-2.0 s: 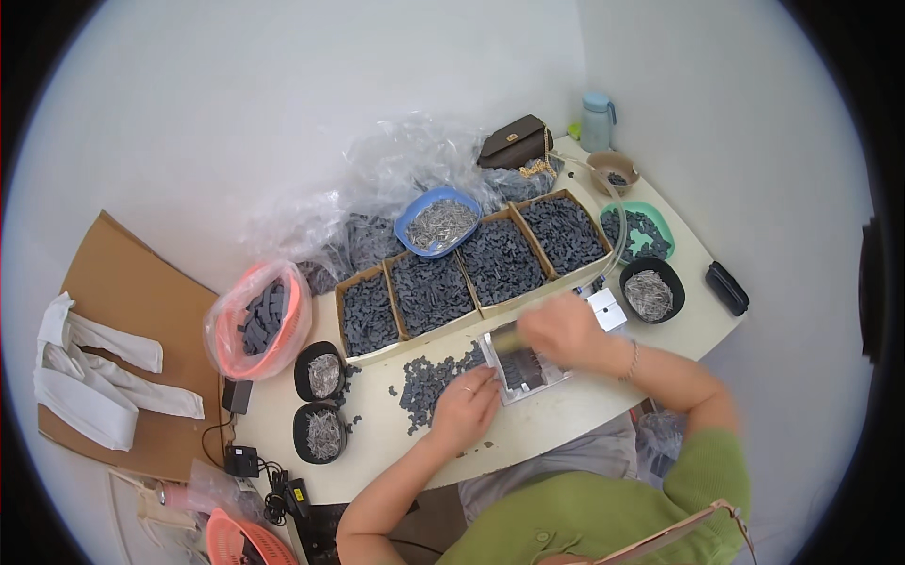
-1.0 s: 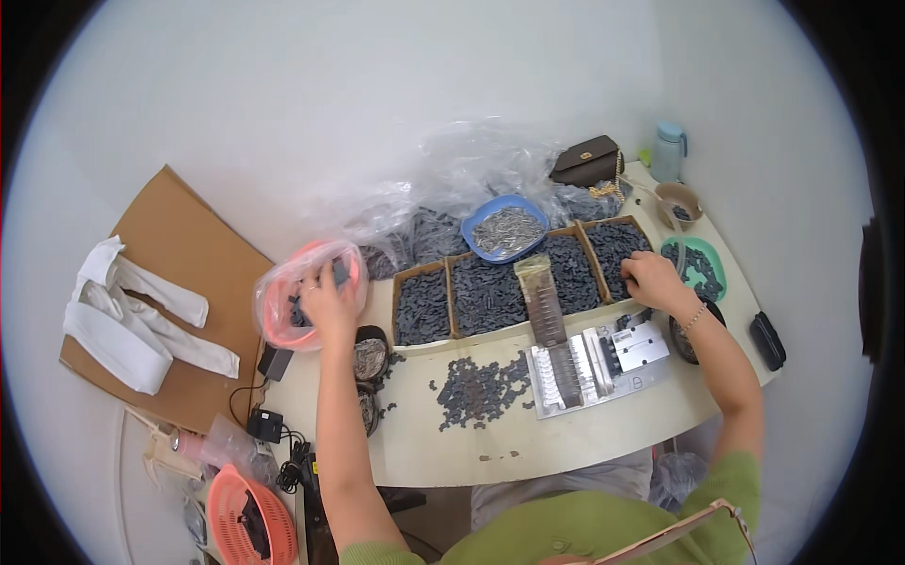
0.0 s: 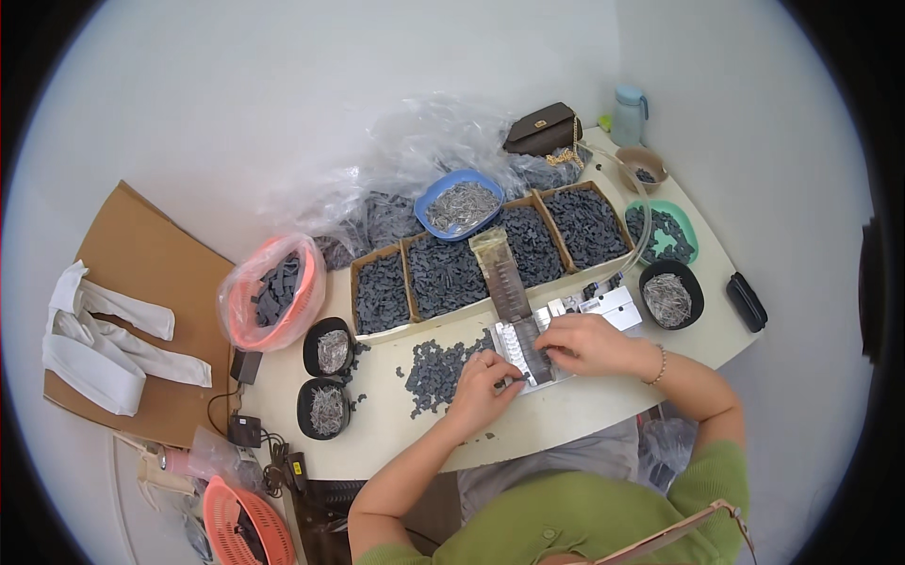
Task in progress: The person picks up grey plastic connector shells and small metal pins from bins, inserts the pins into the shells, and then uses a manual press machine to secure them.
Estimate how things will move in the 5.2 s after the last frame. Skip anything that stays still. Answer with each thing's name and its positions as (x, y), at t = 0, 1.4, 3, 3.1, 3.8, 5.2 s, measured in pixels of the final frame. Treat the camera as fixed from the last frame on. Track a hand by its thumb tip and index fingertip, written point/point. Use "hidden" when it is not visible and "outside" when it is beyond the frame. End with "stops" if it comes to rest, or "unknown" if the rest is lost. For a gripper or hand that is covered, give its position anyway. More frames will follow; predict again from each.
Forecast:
left hand: (516, 383)/(516, 375) (440, 275)/(437, 270) (456, 356)/(458, 343) (460, 357)/(461, 344) (468, 359)/(468, 355) (447, 367)/(446, 359)
right hand: (552, 353)/(541, 347) (541, 278)/(529, 275) (524, 377)/(528, 363) (525, 378)/(529, 365) (498, 345)/(491, 340) (474, 349)/(471, 347)

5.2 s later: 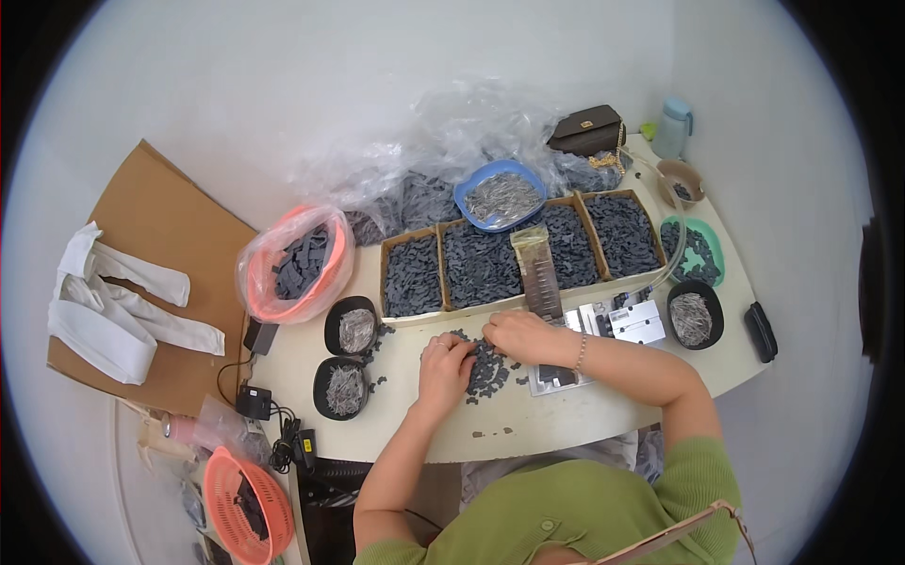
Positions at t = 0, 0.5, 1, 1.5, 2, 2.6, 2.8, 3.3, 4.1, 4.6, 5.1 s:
left hand: (470, 357)/(471, 349) (517, 342)/(515, 338) (537, 359)/(538, 337) (481, 346)/(483, 333) (511, 337)/(519, 329) (533, 346)/(533, 335) (533, 351)/(535, 336) (507, 365)/(504, 348) (355, 377)/(352, 373) (555, 374)/(555, 370) (424, 371)/(420, 369)
right hand: (498, 342)/(496, 340) (554, 359)/(548, 347) (666, 257)/(663, 246) (689, 261)/(692, 253) (690, 262)/(692, 253) (682, 262)/(685, 253) (688, 250)/(692, 242) (551, 337)/(549, 330) (692, 325)/(693, 319) (696, 320)/(699, 316) (570, 374)/(569, 368)

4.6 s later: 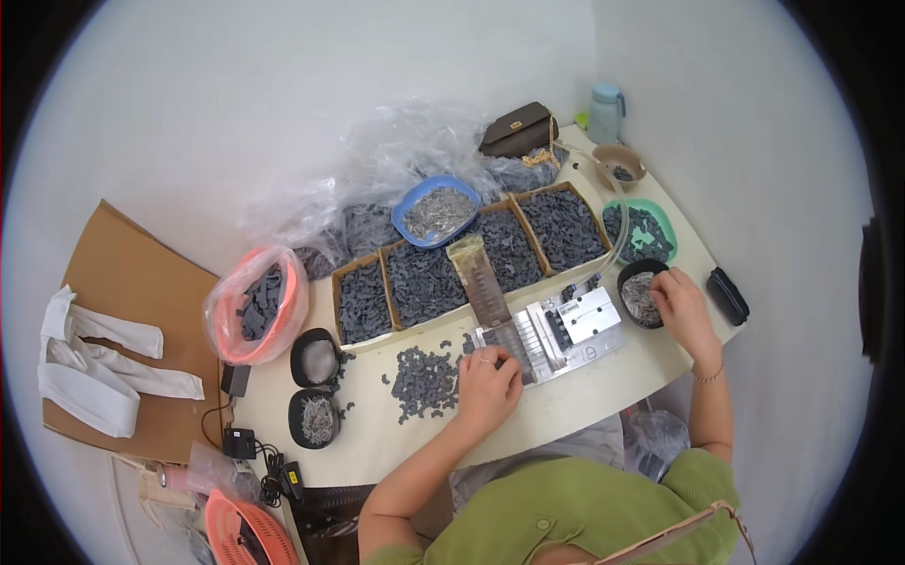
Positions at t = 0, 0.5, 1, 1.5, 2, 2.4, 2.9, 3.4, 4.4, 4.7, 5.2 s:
left hand: (517, 376)/(515, 372) (387, 391)/(383, 390) (323, 373)/(318, 367) (324, 364)/(320, 363) (308, 364)/(304, 365) (487, 361)/(484, 360) (516, 380)/(513, 365) (540, 393)/(512, 354) (522, 377)/(503, 333) (522, 393)/(509, 349) (513, 393)/(498, 352)
right hand: (655, 298)/(657, 293) (531, 373)/(529, 368) (520, 322)/(505, 310) (447, 234)/(446, 230) (446, 224)/(445, 221) (454, 211)/(455, 205) (515, 340)/(512, 332) (512, 345)/(507, 336) (527, 347)/(512, 324) (534, 364)/(520, 339) (541, 370)/(526, 353)

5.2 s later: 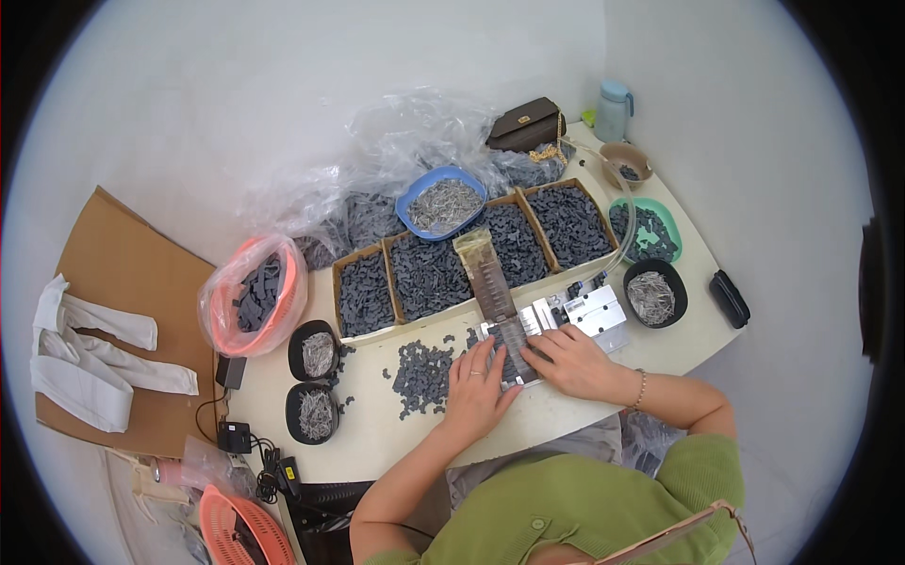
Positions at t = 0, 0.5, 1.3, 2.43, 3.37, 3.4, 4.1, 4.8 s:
left hand: (516, 390)/(502, 348) (520, 392)/(500, 345) (474, 388)/(459, 357) (495, 363)/(493, 357) (382, 282)/(380, 275) (380, 283)/(378, 277) (508, 402)/(517, 384) (425, 276)/(428, 275)
right hand: (545, 367)/(530, 349) (501, 312)/(503, 308) (535, 415)/(522, 397) (557, 218)/(552, 212) (576, 247)/(572, 239) (576, 251)/(572, 242) (528, 370)/(521, 361) (528, 319)/(522, 313)

